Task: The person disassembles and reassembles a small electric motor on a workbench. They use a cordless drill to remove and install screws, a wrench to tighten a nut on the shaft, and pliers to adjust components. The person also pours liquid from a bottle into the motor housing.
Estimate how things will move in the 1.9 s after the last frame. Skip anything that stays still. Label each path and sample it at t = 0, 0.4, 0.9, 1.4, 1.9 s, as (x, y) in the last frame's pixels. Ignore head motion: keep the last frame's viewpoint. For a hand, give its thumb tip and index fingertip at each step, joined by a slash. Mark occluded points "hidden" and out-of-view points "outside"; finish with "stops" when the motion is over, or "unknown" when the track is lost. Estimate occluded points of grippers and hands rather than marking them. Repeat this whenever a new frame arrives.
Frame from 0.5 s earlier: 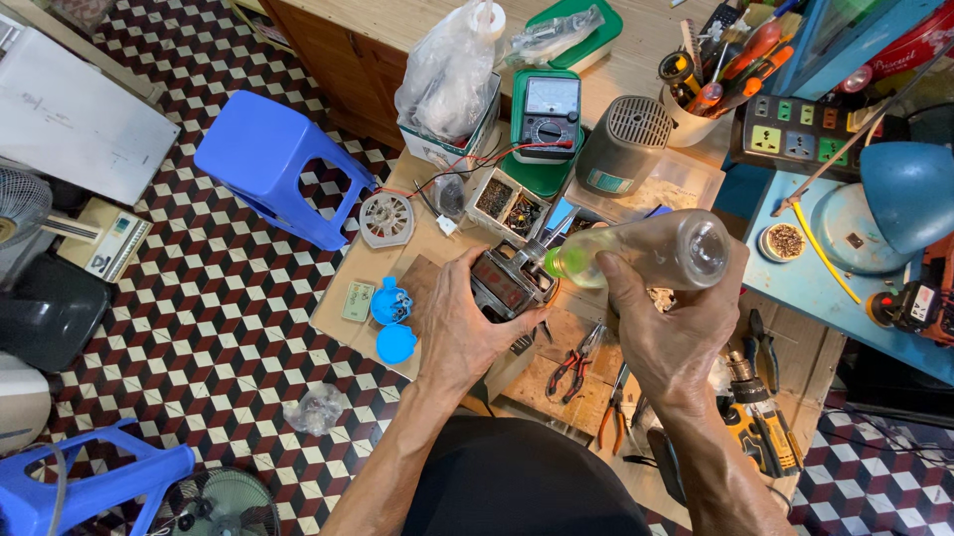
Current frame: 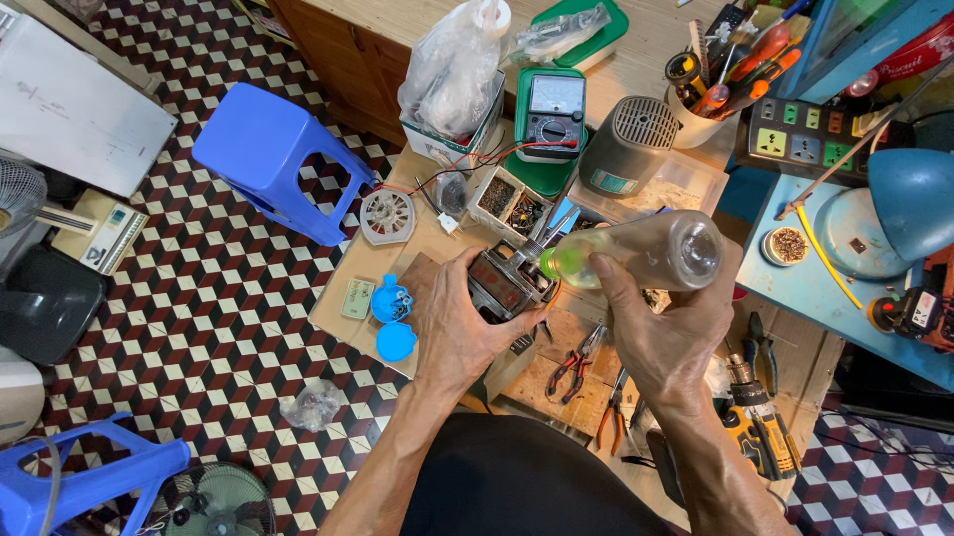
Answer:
small electric motor: (505, 281) (502, 284) (501, 287) (493, 291) (488, 297)
clear plastic bottle with green cap: (638, 253) (640, 256) (637, 259) (624, 265) (647, 285)
left hand: (544, 321)/(475, 249) (540, 323)/(472, 252) (540, 328)/(474, 256) (532, 332)/(470, 258) (516, 340)/(465, 263)
right hand: (596, 263)/(663, 228) (599, 266)/(664, 232) (598, 268)/(661, 236) (588, 272)/(653, 238) (634, 290)/(689, 261)

